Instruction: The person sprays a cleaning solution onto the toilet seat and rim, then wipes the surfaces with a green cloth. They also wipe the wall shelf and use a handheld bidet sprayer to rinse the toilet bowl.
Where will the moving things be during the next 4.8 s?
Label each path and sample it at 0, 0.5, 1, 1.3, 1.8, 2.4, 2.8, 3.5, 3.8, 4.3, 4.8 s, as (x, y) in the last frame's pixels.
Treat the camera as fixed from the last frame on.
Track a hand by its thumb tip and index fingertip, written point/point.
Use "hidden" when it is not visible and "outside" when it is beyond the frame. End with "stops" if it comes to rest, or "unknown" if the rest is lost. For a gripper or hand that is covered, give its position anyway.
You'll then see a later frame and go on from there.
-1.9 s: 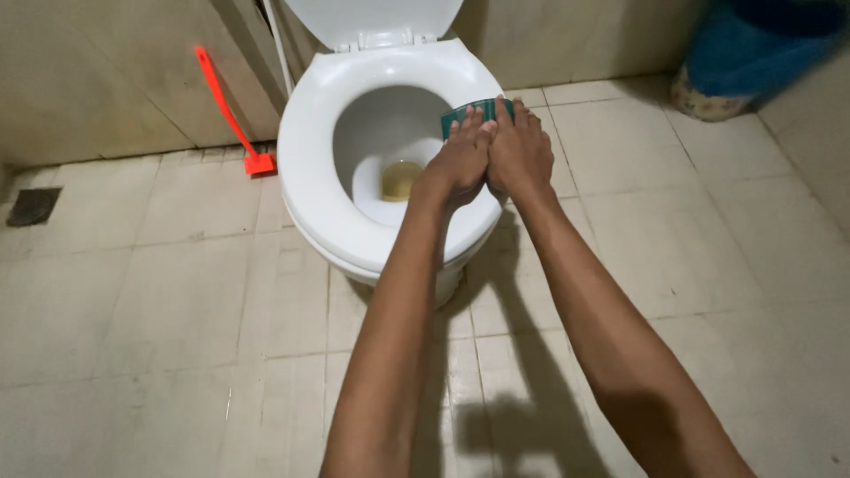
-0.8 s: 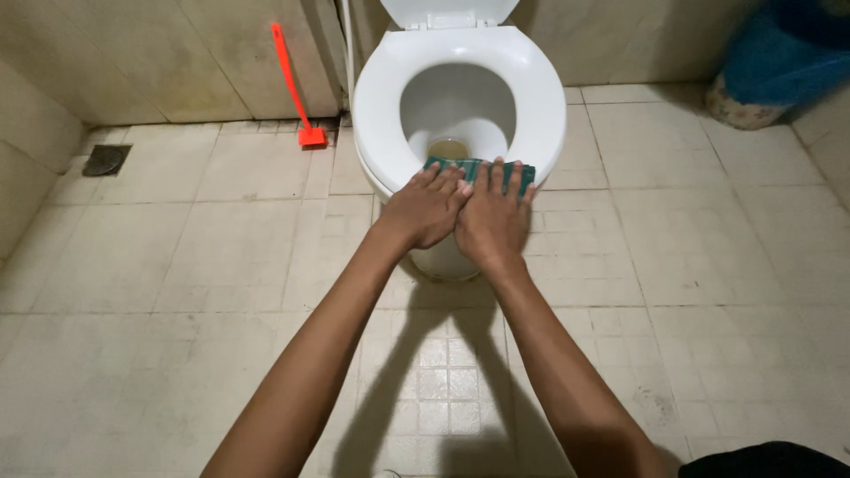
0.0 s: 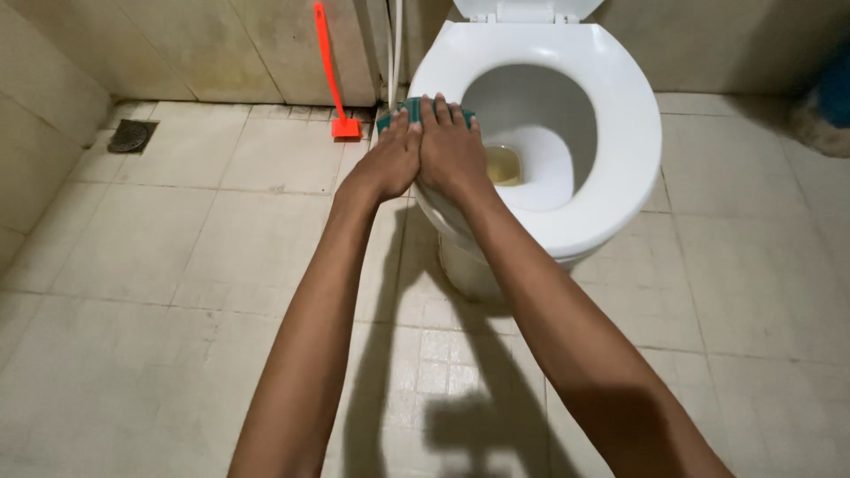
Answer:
green plaid cloth: (422, 117) (437, 66) (432, 77) (432, 116) (464, 189) (507, 229) (504, 222) (435, 77) outside hidden hidden
left hand: (415, 127)/(404, 111) (429, 72)/(416, 60) (431, 82)/(416, 69) (445, 125)/(426, 105) (493, 206)/(466, 175) (471, 253)/(497, 203) (468, 227)/(489, 198) (412, 111)/(427, 50) outside unknown
right hand: (416, 131)/(426, 96) (429, 83)/(437, 48) (427, 83)/(434, 56) (437, 126)/(448, 96) (486, 205)/(487, 174) (516, 282)/(516, 200) (540, 253)/(511, 192) (497, 77)/(447, 47) outside unknown

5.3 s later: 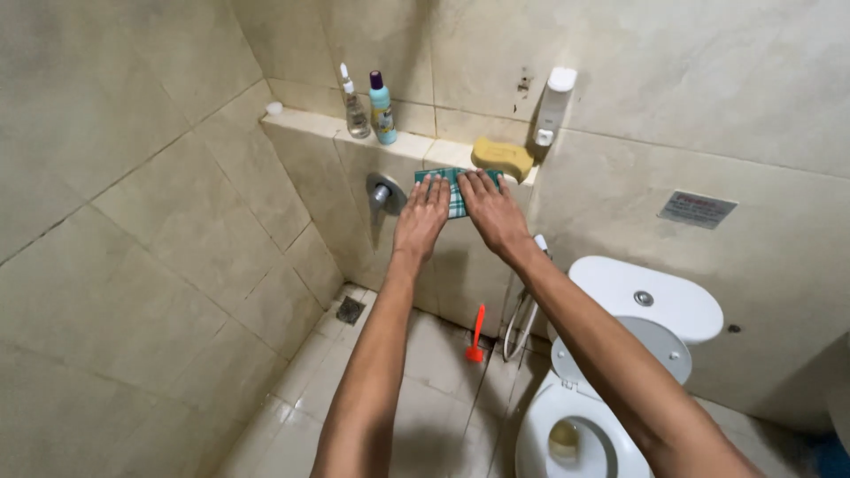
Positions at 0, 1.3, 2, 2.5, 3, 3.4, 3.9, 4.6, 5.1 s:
green plaid cloth: (456, 191) (434, 139) (434, 139) (432, 140) (429, 133) (430, 134) (438, 140) stops
left hand: (432, 210)/(442, 180) (421, 156)/(429, 130) (409, 140)/(421, 138) (409, 139)/(410, 137) (400, 138)/(406, 132) (396, 145)/(402, 138) (432, 148)/(438, 133) (434, 145)/(441, 133) (438, 149)/(445, 134)
right hand: (479, 207)/(463, 175) (443, 147)/(440, 126) (441, 150)/(432, 131) (438, 155)/(432, 134) (440, 149)/(430, 126) (437, 153)/(428, 128) (432, 147)/(444, 132) (436, 140)/(448, 132) (440, 143)/(451, 129)

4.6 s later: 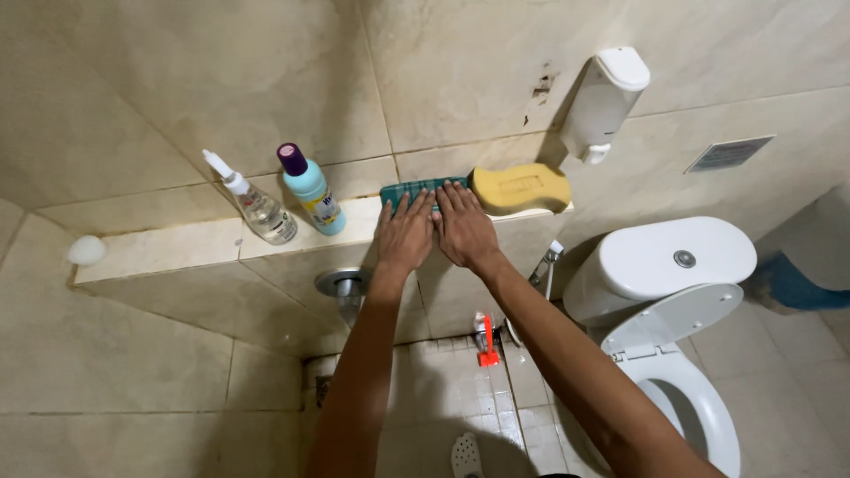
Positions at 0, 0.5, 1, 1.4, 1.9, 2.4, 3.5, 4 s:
handheld bidet sprayer with white hose: (554, 252) (554, 252) (554, 252) (554, 252) (554, 252) (561, 246) (634, 329) (682, 459)
left hand: (432, 219)/(430, 193) (431, 213)/(429, 186) (473, 216)/(465, 187) (555, 233)/(549, 204) (609, 300)/(614, 273) (577, 270)/(574, 248) (646, 370)/(662, 338) outside/(708, 472)
right hand: (436, 214)/(441, 189) (438, 212)/(443, 183) (478, 221)/(481, 187) (578, 238)/(579, 204) (641, 286)/(643, 257) (574, 261)/(573, 241) (641, 347)/(631, 331) (673, 477)/(675, 453)

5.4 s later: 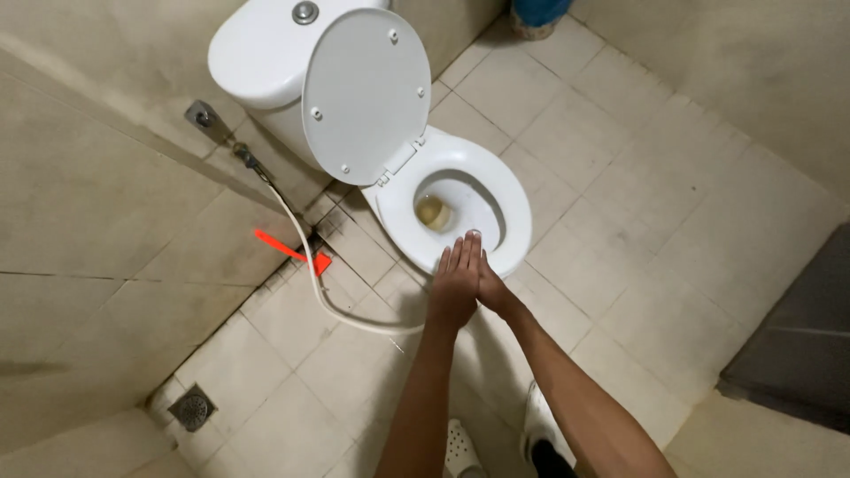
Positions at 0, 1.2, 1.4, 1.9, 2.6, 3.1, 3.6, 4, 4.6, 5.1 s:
handheld bidet sprayer with white hose: (474, 239) (478, 259) (478, 258) (466, 257) (461, 265) (484, 268) (478, 278) (465, 281) (483, 262) (446, 259)
left hand: (461, 276)/(473, 234) (473, 293)/(475, 255) (472, 293)/(475, 254) (462, 298)/(465, 256) (456, 302)/(456, 263) (479, 303)/(481, 266) (475, 316)/(476, 276) (465, 319)/(465, 280) (482, 297)/(482, 260) (446, 302)/(443, 258)
right hand: (471, 252)/(468, 234) (484, 266)/(461, 270) (484, 268)/(465, 271) (466, 275)/(459, 264) (457, 288)/(453, 271) (488, 278)/(470, 283) (474, 300)/(471, 288) (471, 292)/(452, 291) (478, 287)/(477, 271) (446, 275)/(434, 270)

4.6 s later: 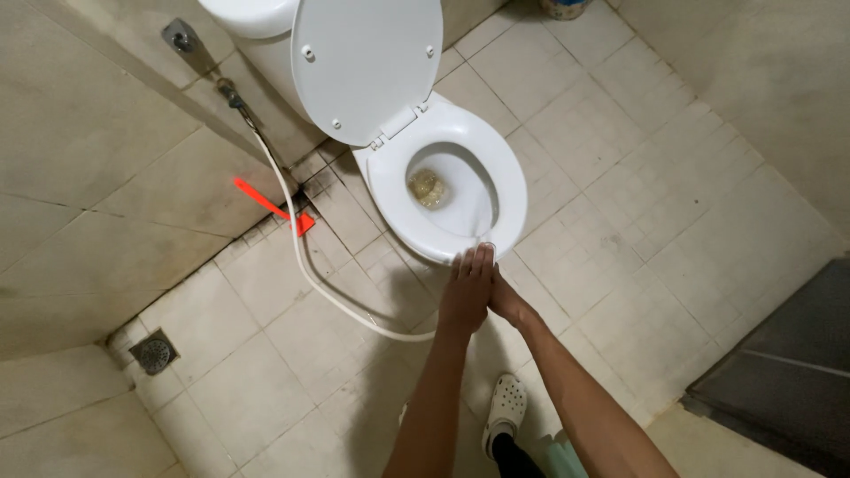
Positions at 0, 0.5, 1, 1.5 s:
handheld bidet sprayer with white hose: (487, 250) (448, 242) (443, 259) (491, 265)
left hand: (482, 287)/(487, 247) (444, 287)/(446, 241) (439, 304)/(440, 257) (487, 301)/(493, 261)
right hand: (478, 275)/(478, 259) (446, 259)/(434, 253) (433, 288)/(434, 259) (480, 291)/(483, 270)

